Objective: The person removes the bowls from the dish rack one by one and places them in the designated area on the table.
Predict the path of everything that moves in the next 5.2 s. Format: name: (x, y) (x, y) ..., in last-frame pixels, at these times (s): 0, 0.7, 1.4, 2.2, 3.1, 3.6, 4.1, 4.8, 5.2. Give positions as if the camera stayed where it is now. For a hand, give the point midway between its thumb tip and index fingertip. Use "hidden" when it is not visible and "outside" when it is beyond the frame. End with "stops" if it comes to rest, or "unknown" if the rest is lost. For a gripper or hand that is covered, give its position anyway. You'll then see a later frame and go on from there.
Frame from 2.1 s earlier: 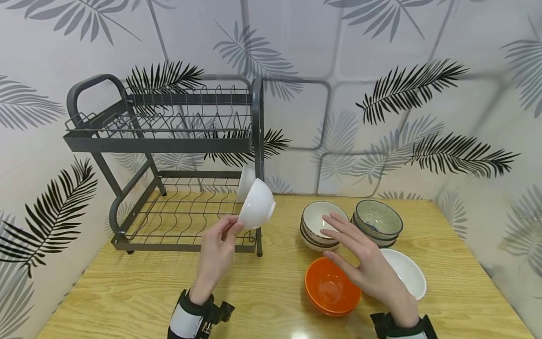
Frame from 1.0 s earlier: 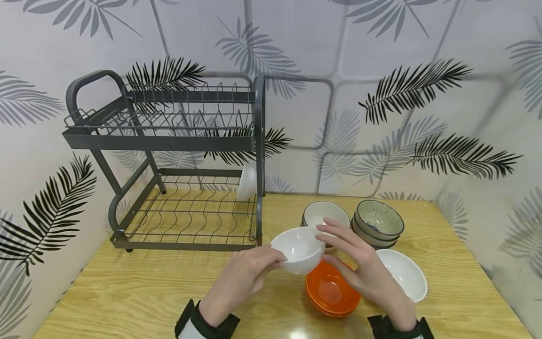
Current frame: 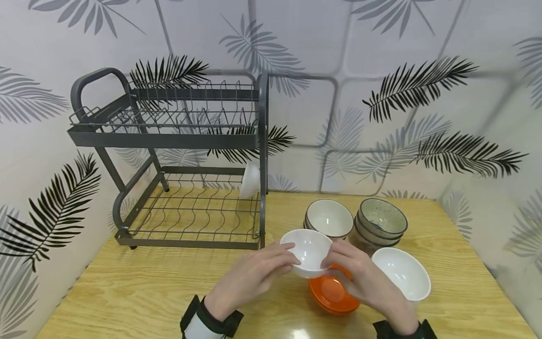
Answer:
white bowl: (307, 252) (343, 247) (395, 256) (400, 270) (407, 271) stops
left hand: (294, 258) (296, 250) (296, 251) (296, 250) (293, 248) (282, 240) (271, 232) (259, 209) (254, 201)
right hand: (321, 264) (348, 266) (395, 279) (393, 288) (342, 242) (320, 237) (317, 237) (320, 237) (323, 238)

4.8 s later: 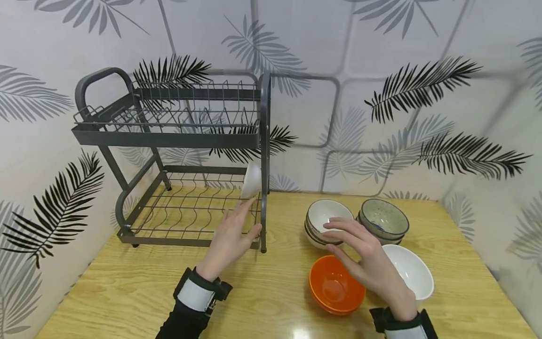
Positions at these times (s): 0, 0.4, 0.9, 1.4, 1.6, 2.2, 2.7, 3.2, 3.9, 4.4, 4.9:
white bowl: (252, 180) (252, 180) (252, 180) (252, 180) (252, 180) (252, 180) (252, 178) (246, 177) (236, 183) (243, 194) (264, 208)
left hand: (261, 209) (255, 200) (255, 195) (252, 188) (251, 187) (252, 184) (252, 187) (243, 185) (235, 196) (239, 210) (258, 226)

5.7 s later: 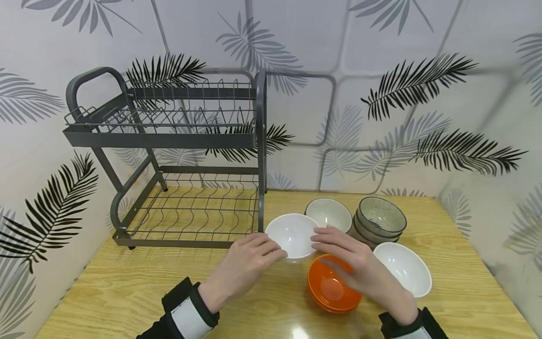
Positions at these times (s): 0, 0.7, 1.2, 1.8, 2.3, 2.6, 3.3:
white bowl: (293, 236) (300, 243) (304, 248) (325, 248) (361, 246) (385, 247) (403, 264)
left hand: (281, 249) (284, 253) (293, 259) (287, 255) (275, 250) (267, 246) (244, 239)
right hand: (313, 246) (311, 258) (317, 260) (337, 263) (367, 265) (387, 269) (404, 284)

